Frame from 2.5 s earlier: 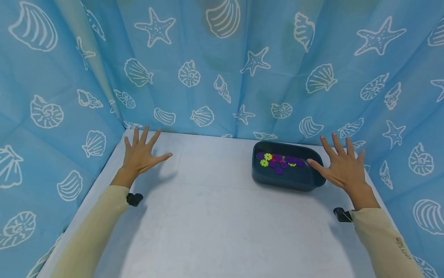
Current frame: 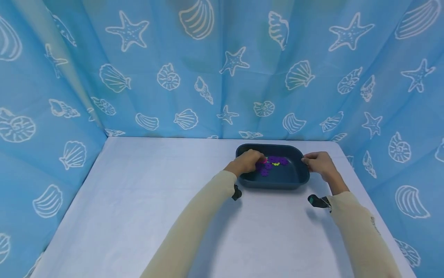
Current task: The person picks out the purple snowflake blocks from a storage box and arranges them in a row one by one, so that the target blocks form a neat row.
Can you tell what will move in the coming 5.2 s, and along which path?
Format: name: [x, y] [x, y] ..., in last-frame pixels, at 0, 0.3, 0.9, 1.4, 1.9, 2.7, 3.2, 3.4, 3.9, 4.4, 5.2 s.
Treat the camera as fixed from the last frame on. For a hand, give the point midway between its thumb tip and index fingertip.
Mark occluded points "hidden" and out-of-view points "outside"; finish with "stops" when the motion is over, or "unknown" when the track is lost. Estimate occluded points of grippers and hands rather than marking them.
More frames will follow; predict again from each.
purple snowflake block: hidden hidden hidden [252, 152] [215, 151] [206, 160] stops
left hand: [262, 162] [263, 163] [264, 164] [256, 150] [221, 148] [211, 157] [214, 154] [227, 148] [265, 156] [270, 169] [271, 170]

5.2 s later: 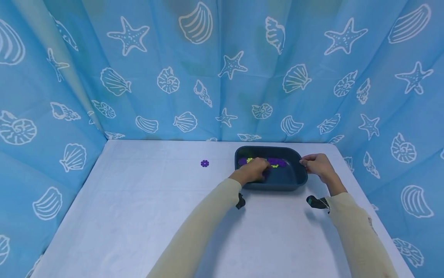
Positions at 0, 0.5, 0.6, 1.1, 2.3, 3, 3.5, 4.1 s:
purple snowflake block: [264, 174] [249, 153] [239, 148] [200, 156] [196, 163] stops
left hand: [269, 172] [255, 152] [246, 148] [208, 154] [203, 159] [249, 152] [263, 167] [266, 170]

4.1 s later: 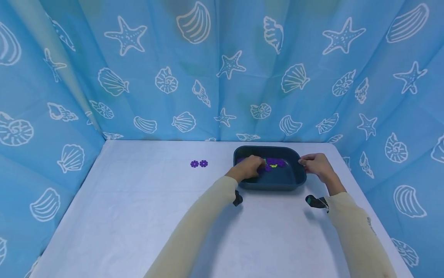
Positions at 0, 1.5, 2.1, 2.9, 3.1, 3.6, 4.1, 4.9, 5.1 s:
purple snowflake block: hidden [200, 153] [184, 162] stops
left hand: [264, 170] [208, 151] [192, 160] [194, 158] [202, 153] [249, 153] [264, 159] [264, 165] [265, 164]

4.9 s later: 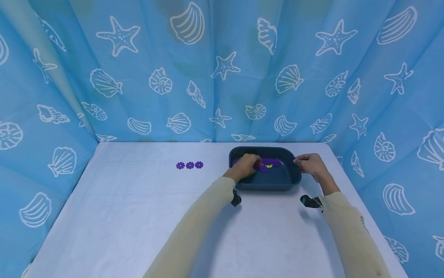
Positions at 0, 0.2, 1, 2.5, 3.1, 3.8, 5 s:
purple snowflake block: hidden hidden [243, 151] [169, 163] stops
left hand: [260, 165] [260, 164] [251, 151] [179, 163] [181, 160] [250, 157] [272, 176]

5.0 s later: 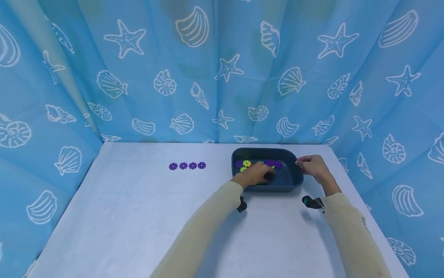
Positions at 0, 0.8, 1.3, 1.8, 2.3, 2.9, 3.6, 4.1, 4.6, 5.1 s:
purple snowflake block: hidden [264, 170] [218, 151] [168, 159] [161, 165] stops
left hand: [274, 177] [268, 167] [225, 150] [178, 157] [170, 163] [171, 163] [222, 150] [249, 161] [248, 166] [250, 160]

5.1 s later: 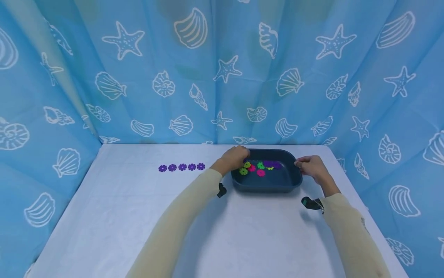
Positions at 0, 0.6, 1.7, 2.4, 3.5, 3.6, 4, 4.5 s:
purple snowflake block: [243, 161] [220, 146] [150, 166] [153, 167] stops
left hand: [249, 160] [226, 146] [159, 164] [162, 166] [238, 152] [247, 155] [269, 165] [270, 169]

